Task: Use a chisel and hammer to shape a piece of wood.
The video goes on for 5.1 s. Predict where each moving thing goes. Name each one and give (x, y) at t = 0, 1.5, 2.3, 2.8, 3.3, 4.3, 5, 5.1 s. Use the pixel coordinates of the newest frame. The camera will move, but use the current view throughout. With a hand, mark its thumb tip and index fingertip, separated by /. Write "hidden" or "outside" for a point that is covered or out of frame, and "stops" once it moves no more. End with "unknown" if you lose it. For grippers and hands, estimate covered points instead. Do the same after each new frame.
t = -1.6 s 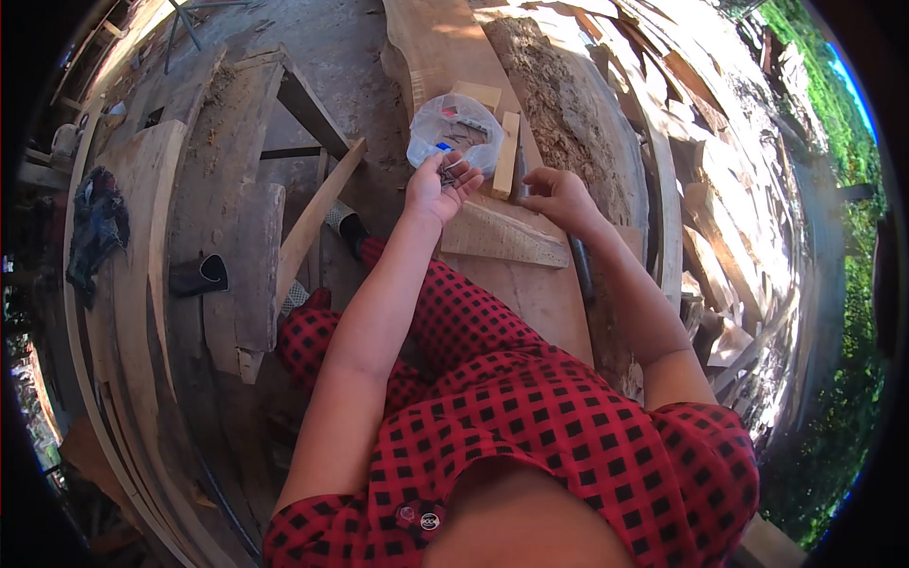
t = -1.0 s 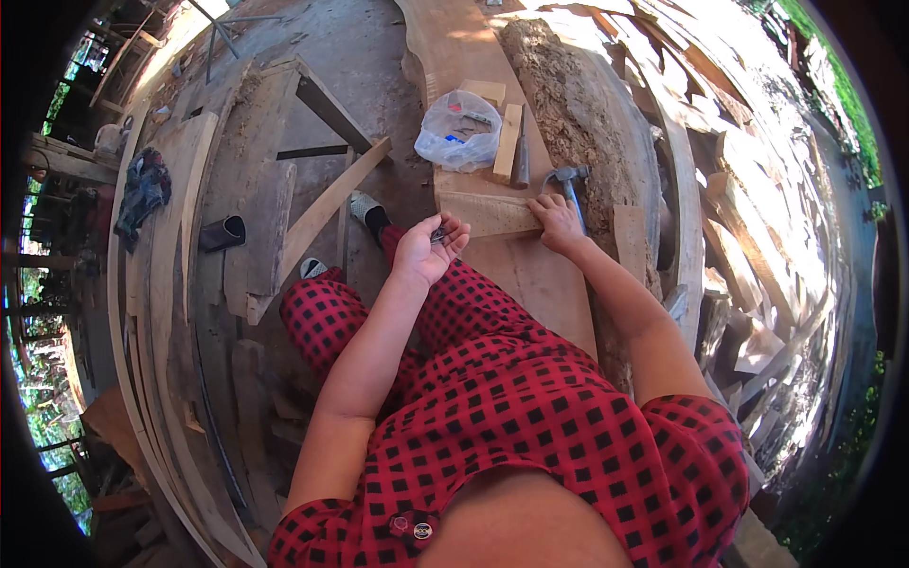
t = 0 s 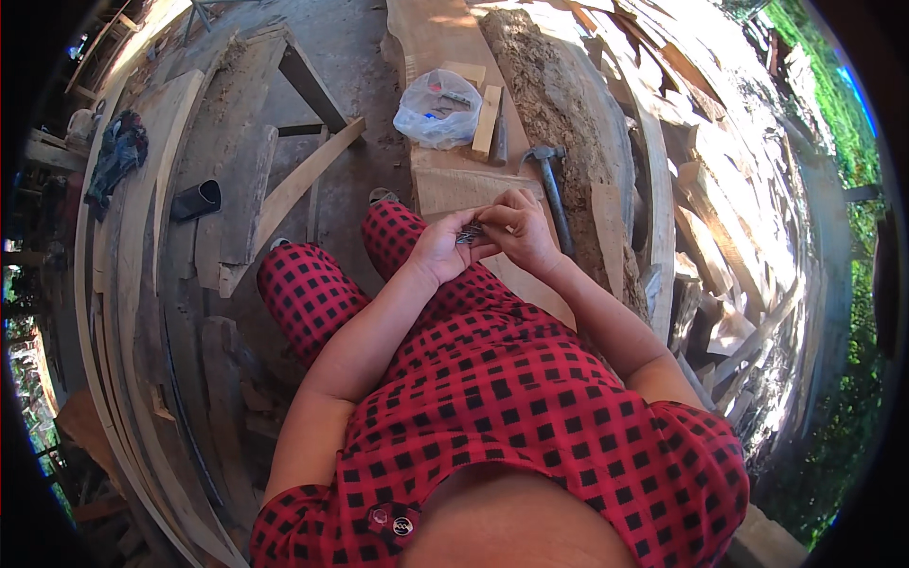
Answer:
claw hammer: (551, 189) (551, 189) (551, 189) (551, 189) (556, 177) (577, 194) (564, 199) (571, 188)
left hand: (470, 210)/(491, 213) (509, 210)/(510, 208) (509, 202)/(507, 202) (523, 195)/(521, 195) (528, 197)/(521, 196) (532, 199)/(525, 200) (501, 195)/(500, 195) (484, 197)/(488, 199)
right hand: (489, 228)/(485, 221) (505, 202)/(517, 209) (505, 281)/(498, 277) (521, 268)/(521, 259) (546, 213)/(559, 193) (571, 210)/(568, 212) (561, 214)/(558, 216) (566, 207)/(562, 209)

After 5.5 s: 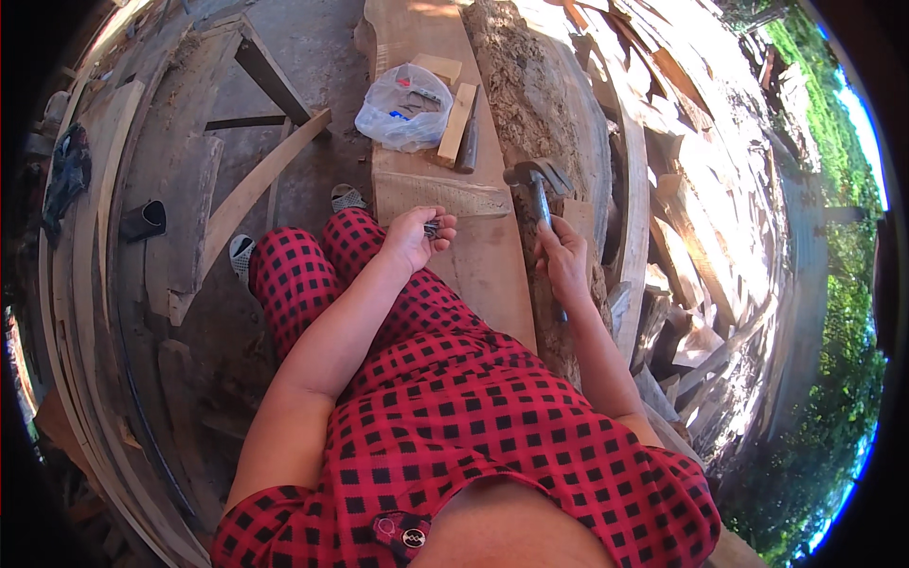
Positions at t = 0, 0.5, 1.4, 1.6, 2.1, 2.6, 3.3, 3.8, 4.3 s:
claw hammer: (544, 216) (504, 228) (525, 221) (502, 232) (498, 215) (489, 228) (489, 228) (491, 222) (506, 199)
handful of small nails: (432, 229) (431, 224) (440, 227) (439, 229) (441, 229) (455, 254) hidden hidden (456, 243)
left hand: (432, 209)/(442, 210) (431, 207)/(441, 204) (443, 199)/(443, 215) (442, 200)/(445, 214) (445, 201)/(449, 216) (467, 228)/(469, 244) (472, 243)/(468, 256) (476, 250)/(471, 249) (473, 228)/(477, 237)
right hand: (540, 224)/(532, 225) (508, 229)/(508, 242) (529, 228)/(522, 231) (508, 237)/(505, 241) (502, 225)/(501, 237) (473, 243)/(483, 233) (476, 248)/(483, 237) (485, 243)/(491, 234) (501, 217)/(503, 221)

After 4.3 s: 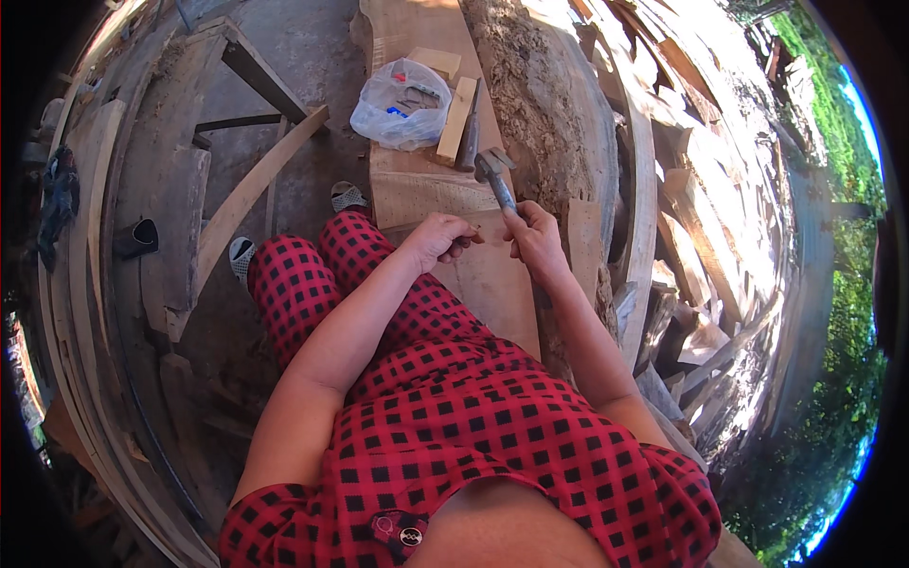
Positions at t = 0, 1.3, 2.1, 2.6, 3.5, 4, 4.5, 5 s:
claw hammer: (507, 203) hidden (534, 219) (521, 205) (525, 211) (518, 209) (486, 222) (509, 209)
handful of small nails: (456, 246) (446, 225) hidden hidden hidden hidden (423, 217) (421, 203)
left hand: (474, 231)/(478, 240) (459, 208)/(461, 215) (489, 194)/(482, 190) (486, 194)/(482, 192) (489, 200)/(484, 198) (444, 193)/(443, 193) (428, 201)/(438, 196) (419, 185)/(430, 181)

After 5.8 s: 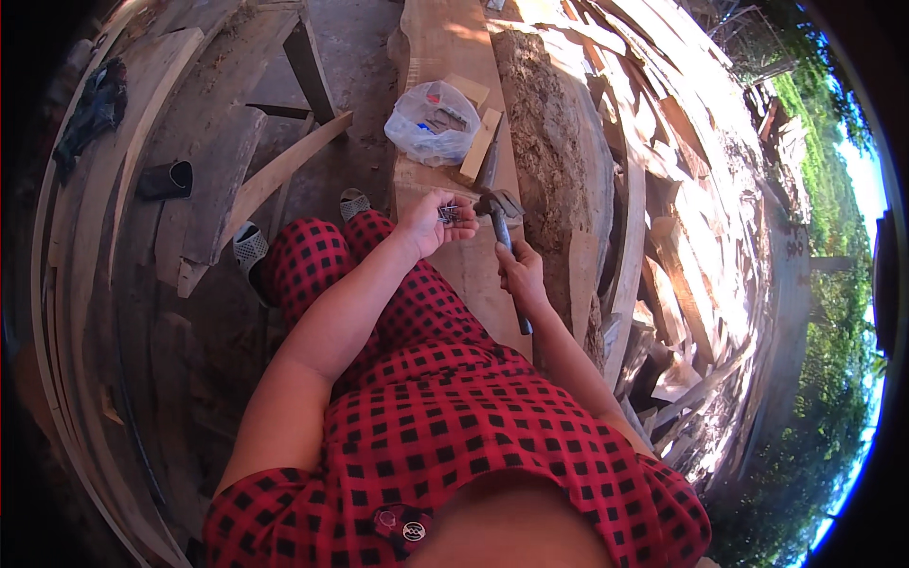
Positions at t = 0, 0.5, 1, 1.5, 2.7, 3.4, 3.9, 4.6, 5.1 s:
claw hammer: (503, 239) (483, 222) (476, 227) (475, 229) (499, 222) (486, 238) (533, 223) (493, 230) (490, 234)
left hand: (443, 192)/(461, 204) (458, 204)/(486, 240) (471, 225)/(489, 246) (474, 229)/(492, 252) (469, 227)/(465, 235) (436, 191)/(432, 196) (445, 199)/(442, 201) (447, 215)/(448, 213) (454, 215)/(455, 212)
right hand: (497, 245)/(500, 259) (478, 250)/(485, 237) (479, 253)/(484, 240) (476, 257)/(483, 244) (490, 235)/(497, 237) (486, 243)/(489, 257) (530, 225)/(531, 240) (494, 239)/(493, 252) (490, 238)/(491, 254)

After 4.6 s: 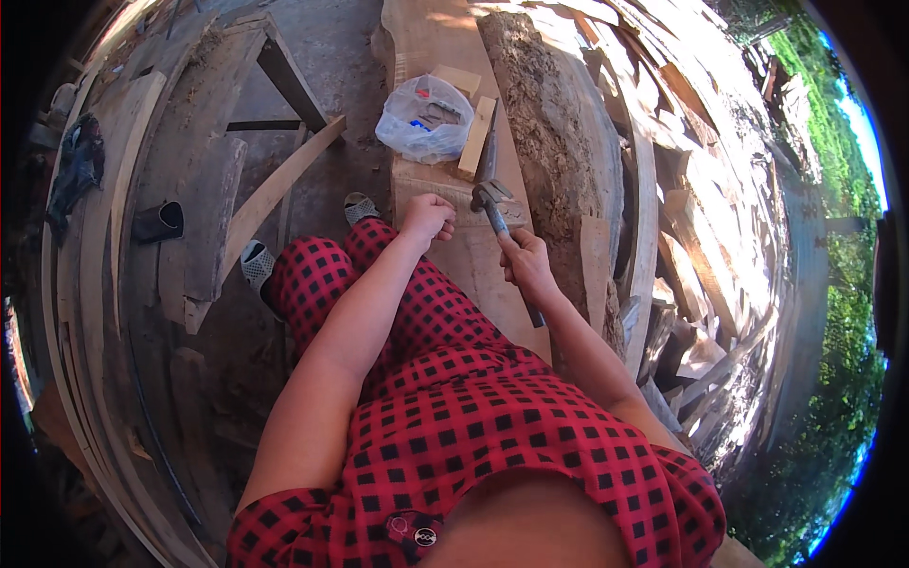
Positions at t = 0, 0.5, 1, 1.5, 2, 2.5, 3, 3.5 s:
claw hammer: (498, 226) (496, 230) (529, 229) (557, 246) (539, 235) (521, 238) (526, 229) (520, 226)
left hand: (450, 213)/(451, 211) (458, 213)/(459, 209) (467, 208)/(465, 209) (484, 213)/(480, 211) (488, 220)/(485, 216) (490, 223)/(482, 221) (483, 220)/(477, 217) (415, 213)/(422, 211)
right hand: (500, 235)/(501, 249) (496, 234)/(499, 251) (529, 231)/(522, 244) (558, 250)/(548, 257) (539, 239)/(533, 251) (523, 247)/(523, 262) (529, 237)/(527, 254) (524, 233)/(520, 247)

